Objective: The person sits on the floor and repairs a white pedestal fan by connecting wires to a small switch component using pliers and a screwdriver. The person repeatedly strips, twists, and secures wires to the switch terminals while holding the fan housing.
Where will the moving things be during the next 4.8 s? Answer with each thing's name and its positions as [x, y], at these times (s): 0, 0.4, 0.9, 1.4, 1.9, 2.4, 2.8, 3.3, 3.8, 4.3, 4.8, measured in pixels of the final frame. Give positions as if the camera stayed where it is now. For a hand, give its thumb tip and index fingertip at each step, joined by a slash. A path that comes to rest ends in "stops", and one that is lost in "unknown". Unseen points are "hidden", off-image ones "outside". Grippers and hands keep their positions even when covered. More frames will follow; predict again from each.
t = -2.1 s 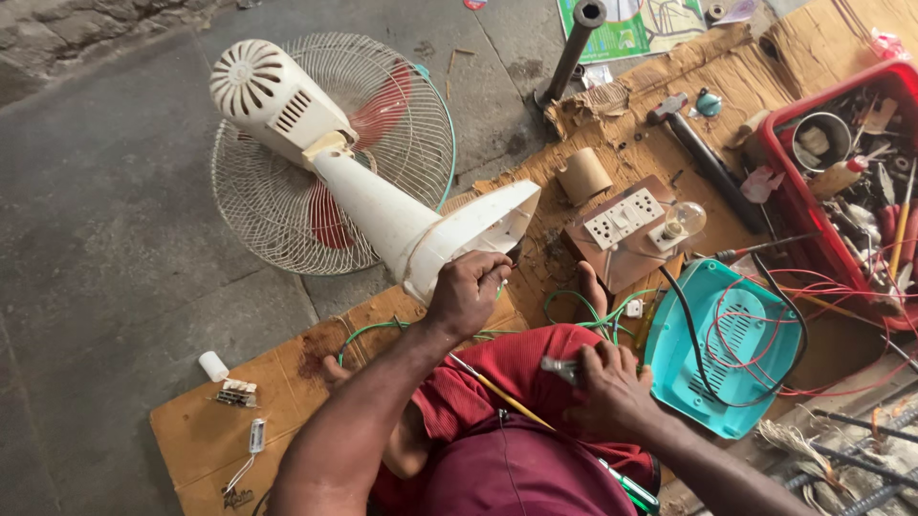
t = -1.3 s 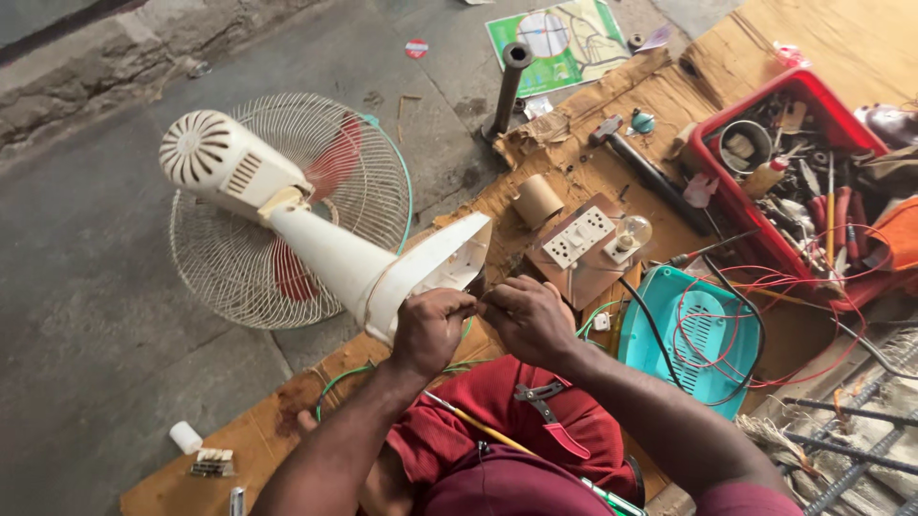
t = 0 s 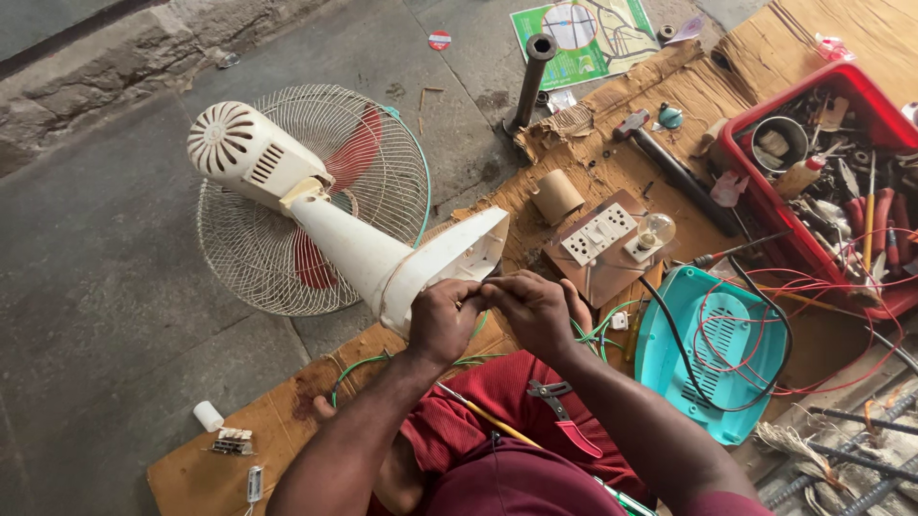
left hand: [486, 295]/[485, 290] [479, 291]/[481, 289] [478, 281]/[479, 275] [473, 280]/[473, 270] [471, 285]/[471, 274] [483, 287]/[483, 273] [485, 289]/[487, 275] [483, 288]/[485, 271] [480, 285]/[487, 272] [481, 285]/[486, 273] [475, 282]/[479, 268]
right hand: [487, 293]/[486, 285] [493, 276]/[514, 299] [530, 251]/[523, 280] [474, 308]/[470, 285] [496, 297]/[493, 290] [509, 286]/[499, 282] [513, 284]/[502, 274] [509, 284]/[499, 266] [508, 286]/[498, 269] [510, 286]/[499, 270] [506, 280]/[494, 262]

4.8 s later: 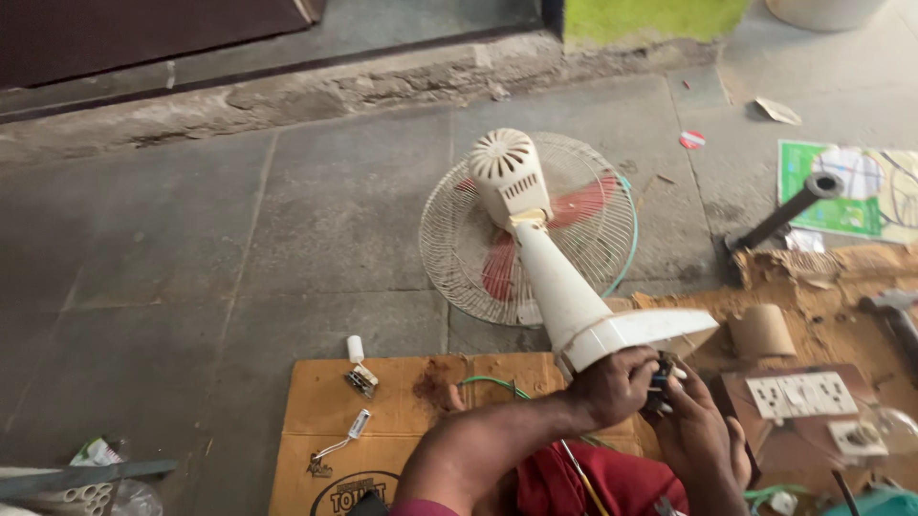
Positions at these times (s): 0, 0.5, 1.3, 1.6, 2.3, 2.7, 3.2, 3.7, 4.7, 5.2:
right hand: [674, 377]/[667, 353] [674, 377]/[661, 356] [675, 376]/[659, 353] [676, 377]/[658, 354] [675, 378]/[658, 354] [676, 383]/[676, 348] [670, 390]/[674, 359] [665, 395]/[661, 363] [657, 388]/[692, 351] [659, 388]/[686, 353]

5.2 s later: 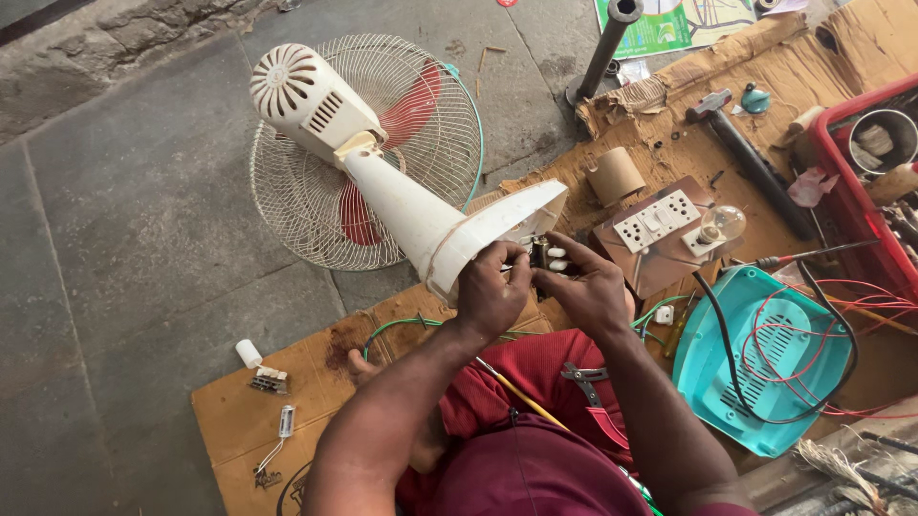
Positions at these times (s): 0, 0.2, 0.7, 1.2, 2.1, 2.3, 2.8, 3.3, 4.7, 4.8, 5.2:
left hand: [525, 257]/[522, 255] [522, 258]/[518, 255] [524, 252]/[523, 253] [524, 265]/[526, 260] [519, 262]/[522, 273] [516, 254]/[520, 262] [525, 260]/[530, 257] [527, 275]/[532, 272] [529, 255]/[530, 244] [539, 264]/[531, 246] [531, 251]/[528, 248]
right hand: [537, 277]/[552, 234] [534, 278]/[548, 238] [539, 272]/[550, 234] [550, 290]/[536, 246] [539, 275]/[533, 260] [547, 274]/[538, 240] [558, 277]/[542, 242] [562, 285]/[541, 250] [558, 271]/[547, 241] stops

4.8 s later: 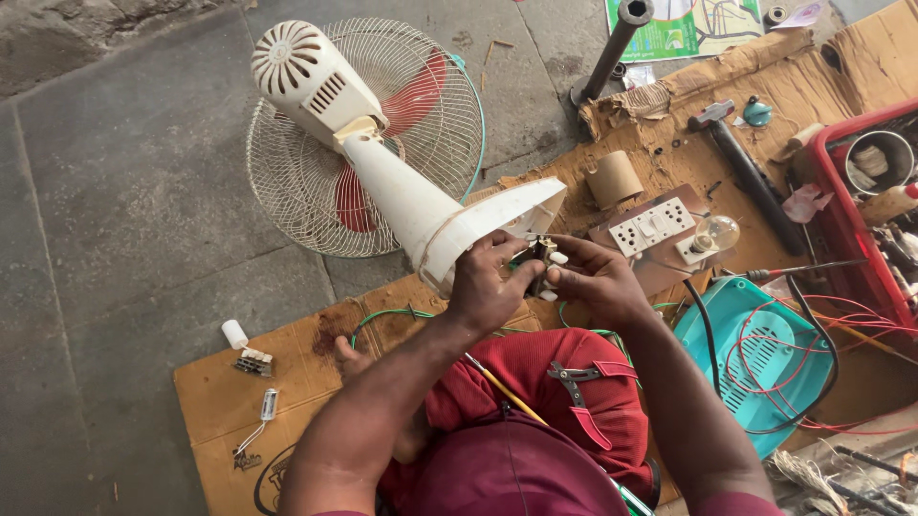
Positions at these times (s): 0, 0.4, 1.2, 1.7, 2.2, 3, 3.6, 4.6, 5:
black switch with white push buttons: [544, 268] [541, 269] [547, 288] [544, 285] [540, 295] [545, 292] [542, 295] [545, 280] [544, 284]
bunch of thin coloured fan wires: [516, 258] [514, 256] [528, 273] hidden hidden [524, 272] [522, 279] [519, 263] [515, 265]
left hand: [537, 264]/[530, 246] [529, 251]/[526, 248] [523, 289]/[526, 288] [522, 297]/[526, 291] [515, 300]/[509, 300] [527, 281]/[529, 271] [519, 292]/[516, 294] [516, 270]/[519, 253] [522, 273]/[519, 264]
right hand: [555, 271]/[548, 240] [550, 274]/[547, 241] [554, 306]/[540, 270] [552, 297]/[538, 273] [547, 308]/[536, 287] [560, 292]/[541, 265] [558, 303]/[537, 271] [563, 279]/[544, 245] [561, 277]/[541, 246]

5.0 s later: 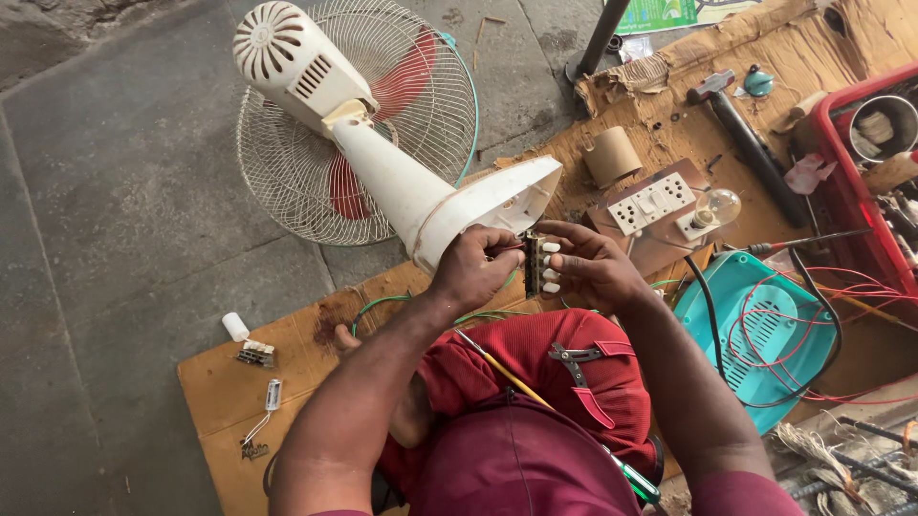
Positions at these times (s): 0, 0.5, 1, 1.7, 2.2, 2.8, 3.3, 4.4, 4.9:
left hand: [519, 256]/[515, 247] [521, 250]/[514, 251] [518, 249]/[521, 254] [527, 272]/[532, 272] [522, 271]/[521, 276] [518, 254]/[524, 249] [516, 253]/[514, 255] [518, 244]/[516, 243] [520, 248]/[517, 251]
right hand: [558, 259]/[537, 228] [550, 261]/[537, 226] [546, 272]/[536, 228] [557, 286]/[537, 247] [550, 292]/[532, 262] [557, 279]/[541, 239] [556, 271]/[535, 236] [560, 255]/[541, 229] [555, 266]/[540, 232]

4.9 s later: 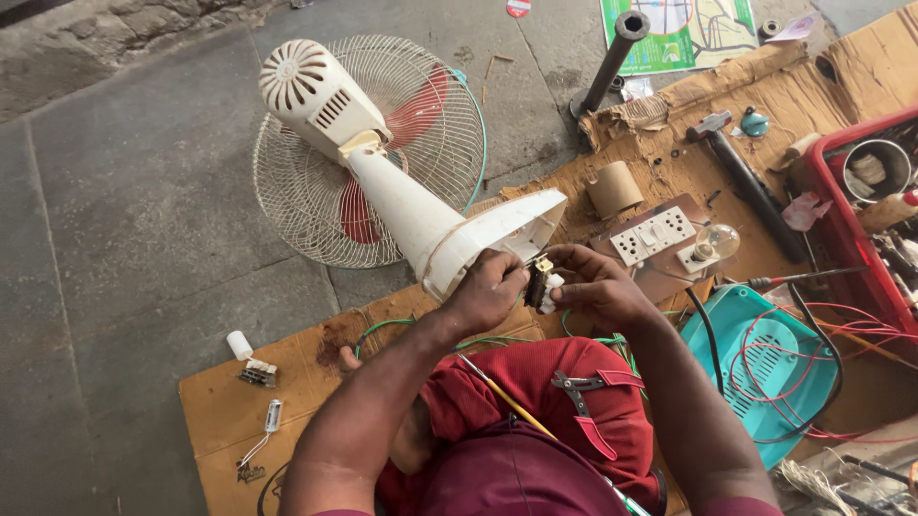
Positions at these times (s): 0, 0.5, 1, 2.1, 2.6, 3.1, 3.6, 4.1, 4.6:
black switch with white push buttons: [544, 285] [542, 278] [542, 280] [546, 294] [553, 290] [549, 287] [537, 278] [538, 279] [546, 266]
bunch of thin coloured fan wires: [525, 262] hidden hidden [505, 276] [503, 276] [504, 272] [489, 270] stops
left hand: [524, 272]/[520, 274] [527, 280]/[528, 290] [516, 289]/[515, 292] [529, 310]/[539, 302] [534, 289]/[540, 297] [533, 289]/[542, 287] [505, 267]/[524, 277] [504, 270]/[525, 279] [516, 264]/[538, 277]
right hand: [557, 291]/[543, 257] [558, 301]/[547, 267] [554, 295]/[539, 261] [572, 285]/[550, 267] [591, 282]/[563, 272] [544, 313]/[559, 269] [536, 307]/[545, 259] [535, 303]/[536, 260] [537, 278]/[551, 241]

